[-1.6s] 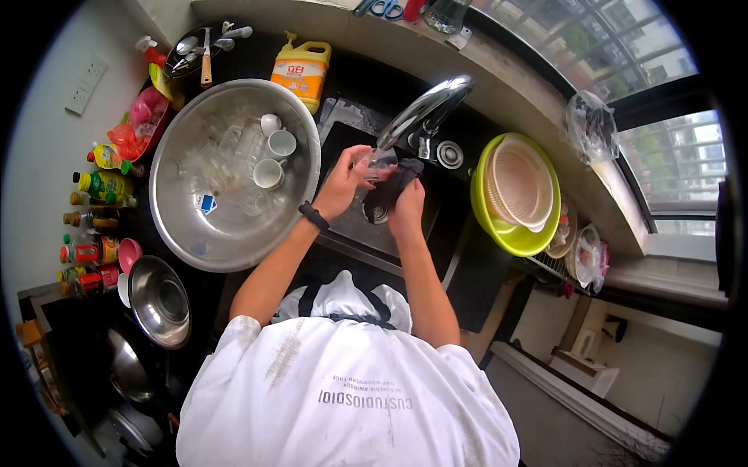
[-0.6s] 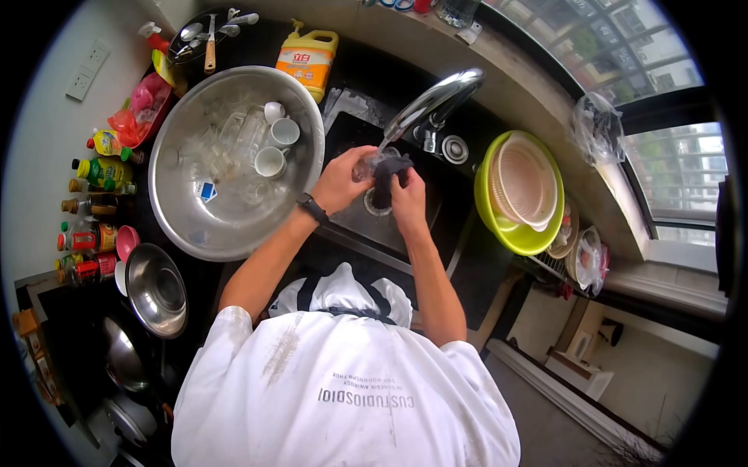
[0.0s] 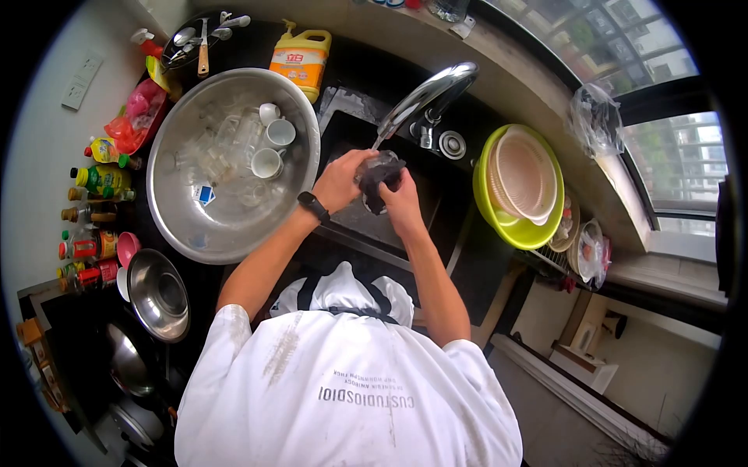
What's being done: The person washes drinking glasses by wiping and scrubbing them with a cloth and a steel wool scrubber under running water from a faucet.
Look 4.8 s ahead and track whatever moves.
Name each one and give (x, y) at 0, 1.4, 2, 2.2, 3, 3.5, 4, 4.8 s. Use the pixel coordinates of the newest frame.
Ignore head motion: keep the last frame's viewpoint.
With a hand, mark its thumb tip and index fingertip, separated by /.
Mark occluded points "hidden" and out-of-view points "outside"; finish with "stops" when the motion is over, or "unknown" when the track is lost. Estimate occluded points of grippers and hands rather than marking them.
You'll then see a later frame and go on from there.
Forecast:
dark gray cloth: (381, 177) (425, 175) (375, 186) (379, 182) (384, 184) (381, 180) (381, 175) (376, 182)
left hand: (370, 184)/(377, 154) (373, 182)/(371, 146) (366, 185)/(366, 150) (367, 193)/(374, 155) (370, 198)/(380, 163) (368, 194)/(382, 163) (366, 190)/(384, 160) (363, 198)/(376, 166)
right hand: (377, 178)/(380, 167) (420, 169)/(420, 166) (401, 168)/(389, 169) (394, 180)/(380, 171) (406, 184)/(395, 181) (385, 186)/(380, 177) (377, 196)/(377, 172) (376, 205)/(375, 185)

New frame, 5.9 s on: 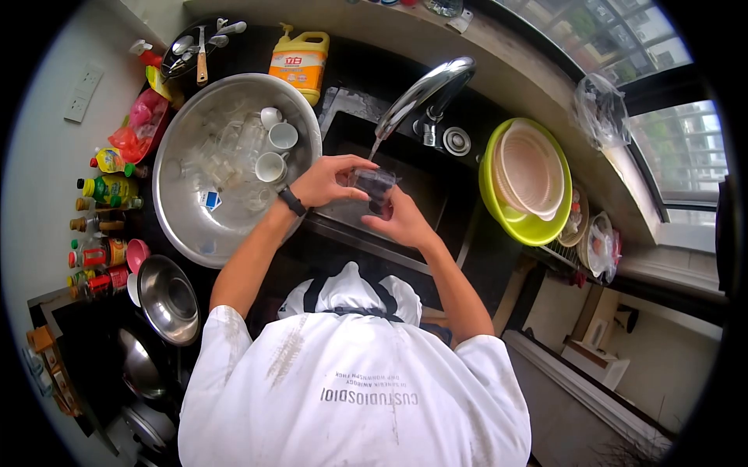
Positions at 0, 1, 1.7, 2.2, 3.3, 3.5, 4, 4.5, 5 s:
small clear drinking glass: (370, 182) (368, 193) (352, 186) (356, 182) (372, 177) (372, 180) (372, 182) (369, 189) (364, 138)
dark gray cloth: (378, 190) (377, 197) (378, 193) (373, 185) (377, 177) (377, 179) (378, 183) (374, 191) (397, 151)
left hand: (362, 200)/(374, 168) (366, 211)/(377, 177) (357, 195)/(355, 169) (360, 194)/(360, 164) (377, 195)/(380, 163) (376, 196)/(380, 165) (370, 200)/(377, 167) (370, 205)/(377, 173) (352, 125)/(355, 126)
right hand: (369, 222)/(376, 199) (376, 218)/(375, 204) (384, 204)/(384, 194) (389, 198)/(397, 198) (380, 203)/(374, 186) (395, 186)/(386, 180) (397, 191)/(390, 191) (387, 192)/(379, 193) (390, 163)/(391, 172)

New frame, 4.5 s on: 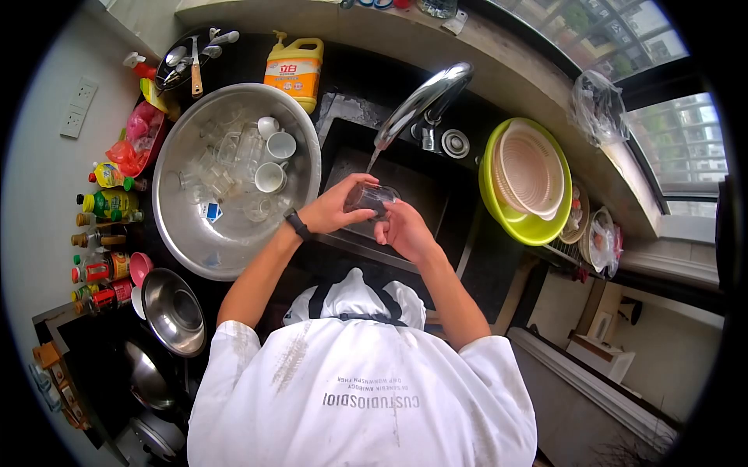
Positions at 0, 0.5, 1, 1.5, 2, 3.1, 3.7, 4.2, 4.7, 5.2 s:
small clear drinking glass: (370, 200) (363, 146) (368, 163) (364, 172) (382, 179) (382, 199) (405, 226) (404, 244) (386, 261) (252, 292)
dark gray cloth: (375, 201) (396, 159) (394, 184) (394, 195) (467, 186) (471, 229) (470, 291) (470, 288) (466, 275) (460, 267)
left hand: (372, 216)/(377, 183) (350, 134)/(353, 134) (376, 145)/(381, 152) (369, 151)/(373, 156) (374, 159)/(380, 170) (380, 184)/(392, 193) (402, 208)/(417, 212) (400, 227)/(412, 222) (384, 268)/(369, 258) (252, 294)/(238, 293)
right hand: (389, 202)/(380, 203) (390, 172)/(392, 181) (379, 202)/(385, 192) (384, 208)/(385, 202) (471, 167)/(469, 171) (466, 224)/(468, 226) (465, 297)/(472, 294) (477, 287)/(482, 286) (455, 280)/(471, 274) (452, 271)/(464, 265)

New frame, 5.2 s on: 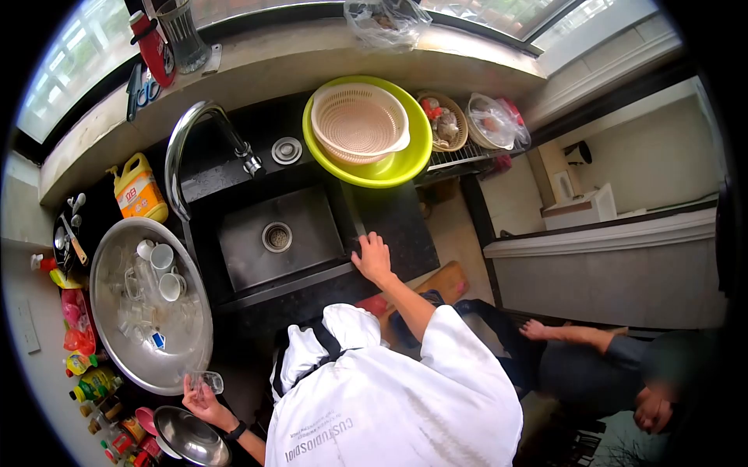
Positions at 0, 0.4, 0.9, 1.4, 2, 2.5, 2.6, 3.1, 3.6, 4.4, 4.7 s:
small clear drinking glass: (205, 382) (268, 260) (217, 363) (144, 422) (130, 396) (131, 389) (132, 387) hidden hidden hidden hidden
dark gray cloth: (359, 246) (358, 247) (354, 254) (358, 251) (360, 248) (359, 247) (358, 248) (264, 208) (250, 181) hidden hidden
small clear drinking glass: (171, 316) (171, 316) (171, 316) (171, 316) (171, 316) (171, 316) (171, 316) (171, 316) (175, 320) (211, 249) (217, 240)
left hand: (204, 383)/(196, 388) (253, 250)/(272, 251) (234, 365)/(205, 355) (147, 413)/(133, 423) (133, 391)/(123, 397) (136, 386)/(129, 394) (136, 385)/(129, 393) (142, 350)/(119, 339) (186, 327)/(162, 310) (227, 260)/(197, 232) (236, 251)/(212, 223)
right hand: (355, 254)/(361, 241) (355, 253)/(362, 240) (351, 256)/(360, 241) (350, 255)/(359, 238) (351, 253)/(366, 235) (351, 254)/(367, 234) (349, 255)/(363, 234) (263, 215)/(266, 178) (240, 180)/(245, 168) (249, 181)/(261, 176) (251, 180)/(262, 173)

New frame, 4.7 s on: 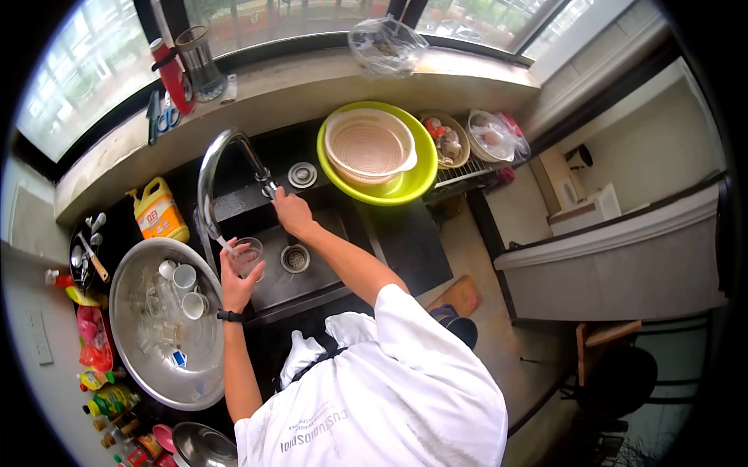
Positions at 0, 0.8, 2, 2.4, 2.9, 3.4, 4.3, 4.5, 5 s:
dark gray cloth: hidden hidden hidden hidden (303, 224) (339, 271) (246, 262) (243, 268) (249, 262)
small clear drinking glass: (244, 256) (242, 250) (245, 247) (247, 251) (251, 254) (255, 244) (241, 245) (240, 246) (249, 246)
left hand: (263, 266)/(239, 241) (259, 260)/(233, 233) (257, 258)/(226, 236) (256, 261)/(232, 240) (259, 263)/(239, 243) (250, 260)/(243, 233) (233, 262)/(231, 233) (230, 261)/(232, 233) (246, 263)/(236, 231)
right hand: (272, 202)/(282, 195) (269, 199)/(278, 191) (270, 203)/(279, 197) (270, 208)/(277, 199) (299, 230)/(301, 225) (336, 254)/(335, 252) (251, 265)/(239, 236) (249, 278)/(232, 243) (258, 271)/(245, 244)

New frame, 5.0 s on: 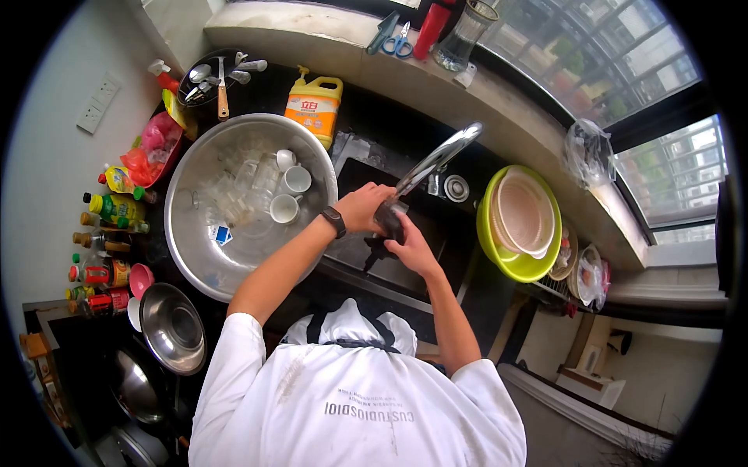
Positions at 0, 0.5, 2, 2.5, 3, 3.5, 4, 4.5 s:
dark gray cloth: (385, 228) (375, 239) (374, 233) (375, 232) (379, 232) (375, 239) (378, 230) (374, 250)
small clear drinking glass: (390, 212) (385, 211) (386, 207) (386, 205) (386, 207) (386, 197) (393, 207) (396, 209)
left hand: (381, 226)/(400, 196) (384, 181)/(387, 193) (374, 180)/(385, 195) (369, 178)/(388, 193) (372, 175)/(386, 194) (374, 169)/(389, 188) (379, 183)/(390, 190) (387, 181)/(393, 186)

